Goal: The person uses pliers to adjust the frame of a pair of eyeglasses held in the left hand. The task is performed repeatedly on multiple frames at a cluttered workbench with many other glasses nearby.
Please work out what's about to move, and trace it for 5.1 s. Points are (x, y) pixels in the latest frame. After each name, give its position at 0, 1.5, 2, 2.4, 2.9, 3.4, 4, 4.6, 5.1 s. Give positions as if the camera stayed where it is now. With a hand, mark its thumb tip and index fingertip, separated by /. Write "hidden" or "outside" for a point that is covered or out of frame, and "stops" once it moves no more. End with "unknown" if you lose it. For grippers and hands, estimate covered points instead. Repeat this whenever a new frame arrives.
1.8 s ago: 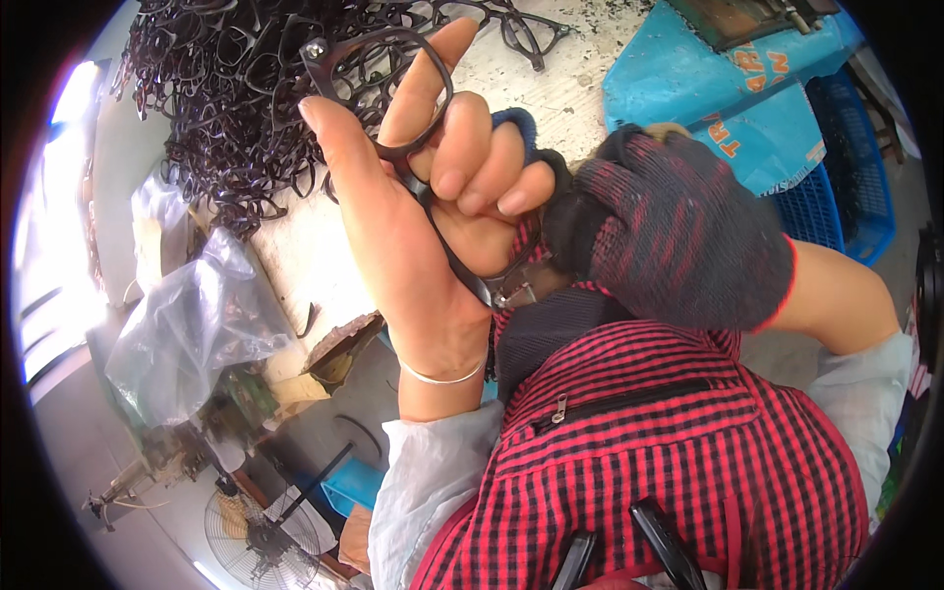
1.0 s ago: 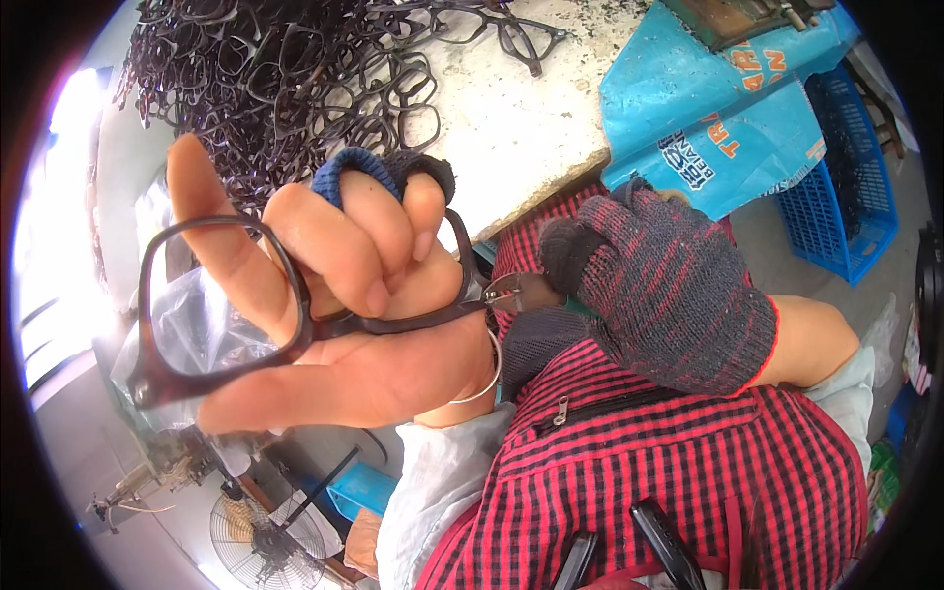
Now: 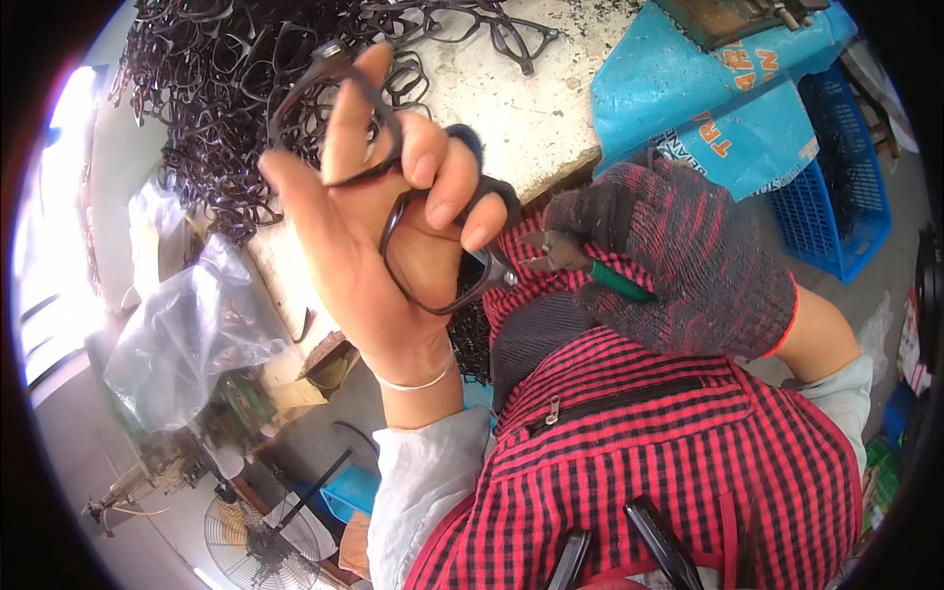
green-handled pliers: (583, 263) (545, 271) (560, 285) (533, 269) (538, 256) (547, 253) (619, 223) (595, 239) (541, 259)
dark eyeglass frame: (406, 177) (371, 188) (291, 275) (303, 315) (312, 249) (355, 185) hidden hidden hidden
dark eyeglass frame: hidden hidden hidden hidden hidden hidden (326, 166) (318, 194) (394, 160)
left hand: (257, 167)/(394, 49) (188, 192)/(360, 16) (186, 424)/(154, 179) (211, 481)/(136, 208) (190, 402)/(191, 138) (216, 180)/(346, 37) (338, 197)/(337, 170) (235, 153)/(305, 38) (280, 109)/(422, 11)
right hand: (603, 288)/(580, 223) (599, 228)/(588, 183) (557, 298)/(550, 229) (576, 277)/(567, 222) (569, 265)/(563, 213) (583, 250)/(560, 216) (615, 266)/(565, 200) (602, 275)/(569, 195) (597, 240)/(548, 181)

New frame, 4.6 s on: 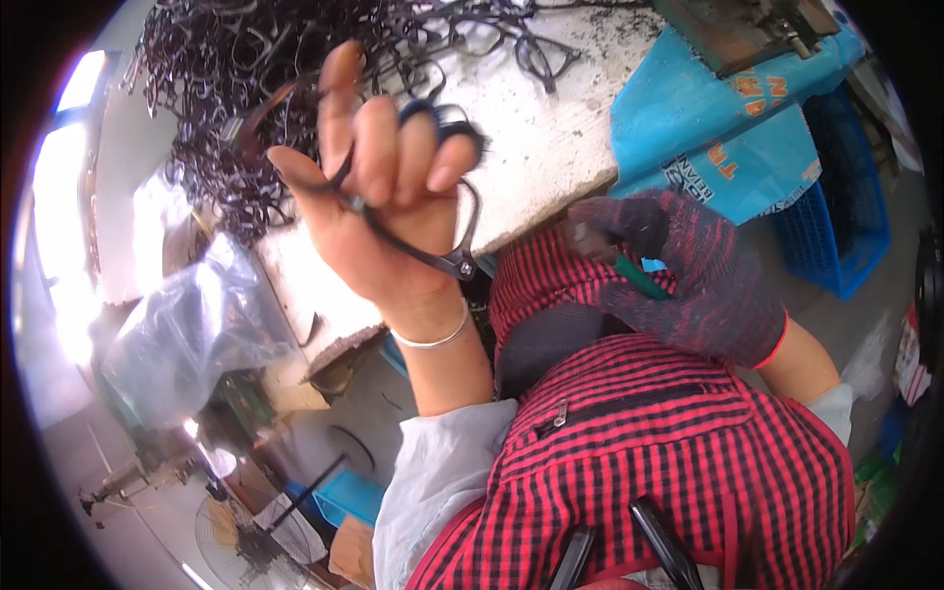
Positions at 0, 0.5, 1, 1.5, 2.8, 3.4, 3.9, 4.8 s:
green-handled pliers: (612, 258) (561, 275) (581, 282) (568, 298) (585, 292) (602, 280) (584, 280) (581, 282)
dark eyeglass frame: (351, 201) (429, 172) (389, 188) (356, 289) (385, 236) (440, 179) (465, 177) (417, 187)
left hand: (266, 152)/(346, 40) (316, 111)/(465, 26) (272, 151)/(397, 33) (210, 385)/(228, 107) (235, 258)/(339, 66) (292, 141)/(444, 49) (343, 109)/(486, 60) (251, 179)/(395, 45)
right hand: (617, 293)/(591, 215) (614, 259)/(573, 201) (593, 308)/(571, 234) (597, 315)/(579, 256) (603, 301)/(589, 247) (621, 296)/(596, 235) (631, 277)/(598, 226) (628, 300)/(610, 271)

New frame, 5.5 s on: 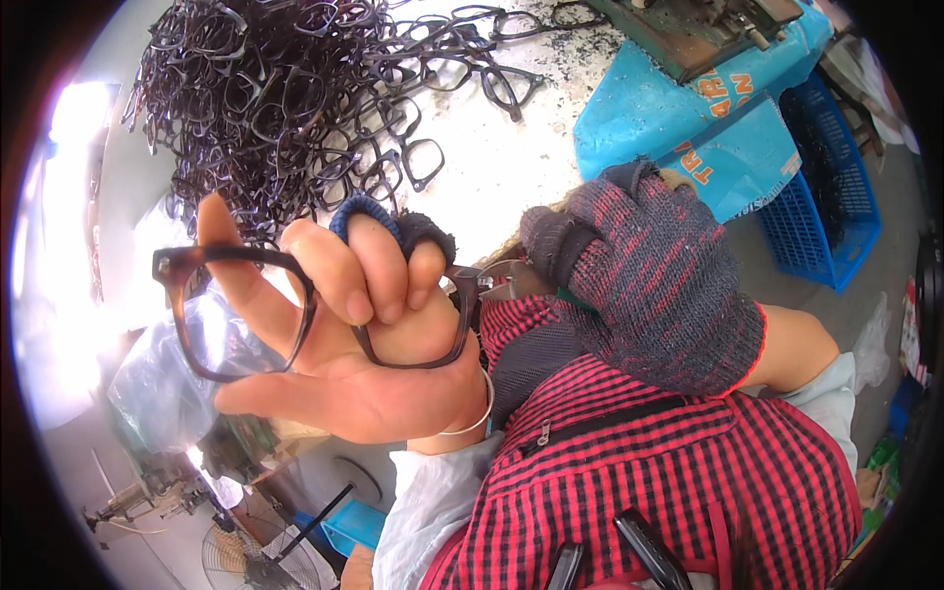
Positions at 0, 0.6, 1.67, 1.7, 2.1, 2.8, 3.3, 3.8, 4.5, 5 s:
green-handled pliers: (540, 283) (558, 281) (565, 286) (595, 277) (552, 280) (558, 287) (631, 227) (667, 238) (569, 308) (552, 305)
dark eyeglass frame: (332, 283) (337, 221) (422, 197) (410, 198) (328, 255) (361, 298) hidden hidden hidden hidden
dark eyeglass frame: (410, 140) (410, 140) (410, 140) (410, 140) (410, 140) (410, 140) (405, 143) (437, 142) (399, 229) (391, 229)
left hand: (216, 409)/(211, 192) (225, 276)/(286, 134) (289, 153)/(423, 62) (279, 166)/(409, 62) (202, 383)/(214, 155) (246, 414)/(266, 214) (394, 147)/(379, 137) (394, 115)/(412, 111) (294, 196)/(380, 103) (278, 203)/(372, 89)
right hand: (576, 291)/(557, 242) (567, 287)/(553, 237) (587, 295)/(569, 270) (583, 319)/(567, 294) (541, 301)/(542, 243) (540, 317)/(545, 285) (639, 215)/(586, 209) (706, 224)/(629, 223) (578, 343)/(531, 276) (586, 309)/(541, 267)

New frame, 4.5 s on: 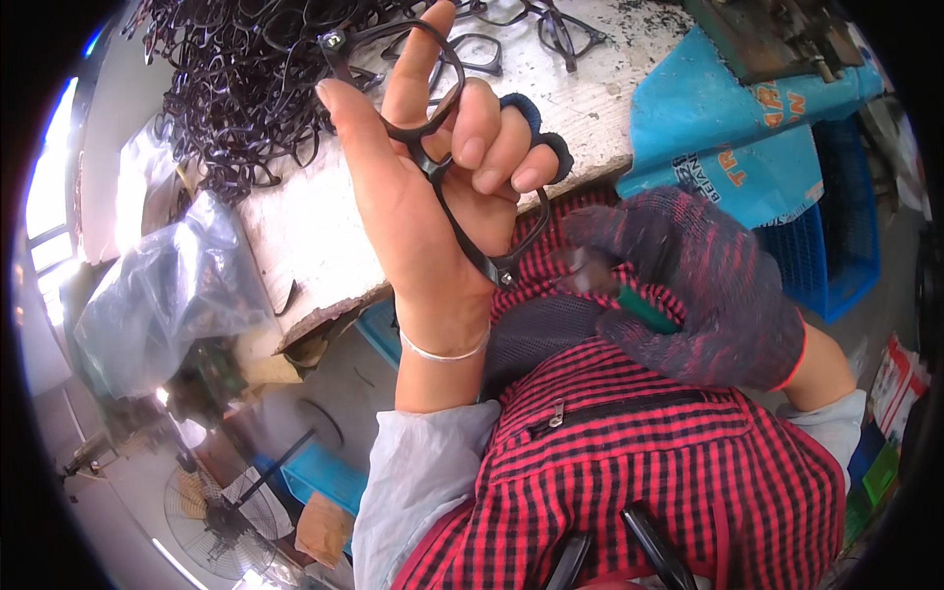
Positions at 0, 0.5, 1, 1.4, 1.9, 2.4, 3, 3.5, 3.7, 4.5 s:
green-handled pliers: (614, 288) (595, 280) (593, 283) (594, 283) (713, 226) (602, 272) (602, 277) (633, 277) (594, 274) (599, 305)
dark eyeglass frame: (429, 162) (425, 159) (365, 279) (366, 272) (434, 147) (454, 140) (441, 138) (445, 139) (437, 147) (344, 173)
left hand: (308, 101)/(446, 8) (288, 102)/outside (186, 404)/(180, 61) (189, 349)/(227, 46) (321, 165)/(423, 13) (312, 48)/outside (301, 65)/outside (313, 66)/outside (293, 69)/outside (169, 321)/(231, 47)
right hand: (612, 328)/(581, 244) (628, 292)/(593, 237) (609, 304)/(583, 238) (607, 301)/(589, 240) (687, 351)/(643, 257) (634, 262)/(602, 209) (616, 276)/(594, 206) (618, 315)/(596, 236) (626, 264)/(600, 198) (588, 321)/(590, 262)

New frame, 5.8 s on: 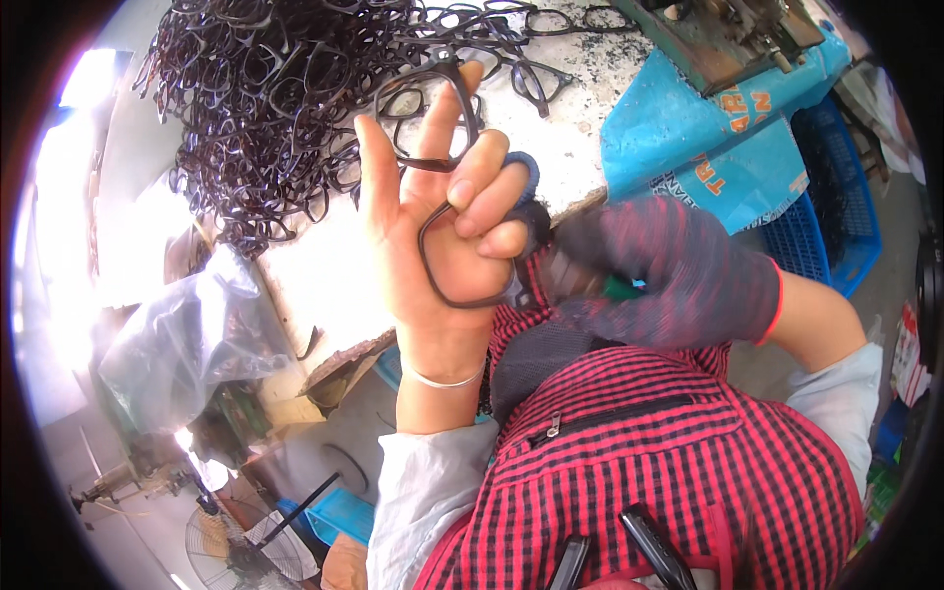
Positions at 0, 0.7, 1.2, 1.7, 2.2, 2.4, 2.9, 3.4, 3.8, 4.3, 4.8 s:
green-handled pliers: (593, 280) (664, 225) (790, 106) (630, 244) (580, 289) (581, 296) (633, 282) (582, 300) (588, 307) (577, 294) (687, 179)
dark eyeglass frame: (435, 105) (435, 105) (424, 106) (408, 213) (447, 186) (450, 194) (434, 213) (386, 266) (434, 287) (434, 268) (458, 157)
left hand: (353, 127)/(466, 66) (365, 285)/(354, 255) (430, 110)/(428, 100) (318, 129)/(385, 78) (326, 118)/(480, 46) (340, 113)/(493, 56) (311, 174)/(435, 66) (233, 320)/(297, 110) (243, 392)/(291, 109) (248, 344)/(319, 100) (515, 278)/(446, 103)
right hand: (583, 324)/(571, 293) (682, 225)/(622, 204) (807, 78)/(756, 65) (623, 300)/(592, 198) (621, 284)/(595, 227) (629, 282)/(590, 221) (608, 332)/(568, 269) (585, 339)/(561, 255) (588, 322)/(562, 265) (585, 309)/(569, 257) (695, 276)/(611, 212)

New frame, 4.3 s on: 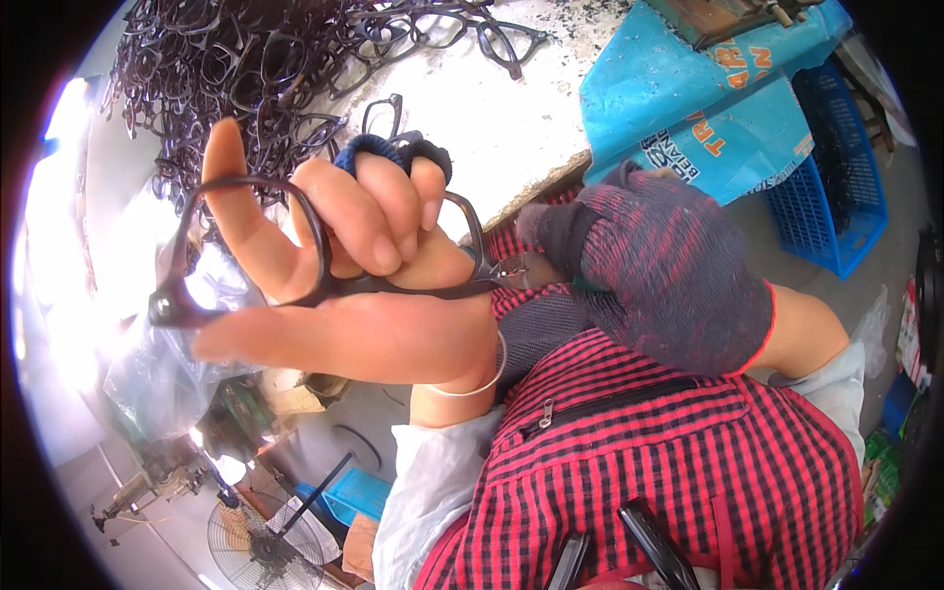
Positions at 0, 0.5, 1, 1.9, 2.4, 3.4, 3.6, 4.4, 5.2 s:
green-handled pliers: (558, 274) (676, 141) (577, 274) (563, 263) (569, 336) (542, 253) (520, 252) (664, 193) (532, 283)
dark eyeglass frame: (347, 283) (352, 149) (421, 167) (397, 187) (307, 216) (296, 248) (303, 265) hidden hidden
dark eyeglass frame: (373, 161) (373, 161) (373, 161) (373, 161) (373, 161) (373, 161) (373, 161) (367, 182) (381, 195)
left hand: (203, 366)/(223, 111) (451, 281)/(373, 80) (306, 116)/(432, 52) (255, 128)/(397, 41) (184, 304)/(214, 122) (195, 355)/(189, 180) (208, 378)/(189, 203) (347, 164)/(358, 179) (269, 160)/(376, 63)
right hand: (568, 290)/(546, 234) (688, 259)/(590, 182) (618, 278)/(568, 210) (608, 238)/(559, 194) (588, 336)/(555, 287) (570, 265)/(525, 185) (562, 269)/(519, 211) (679, 197)/(622, 171) (583, 277)/(525, 226)

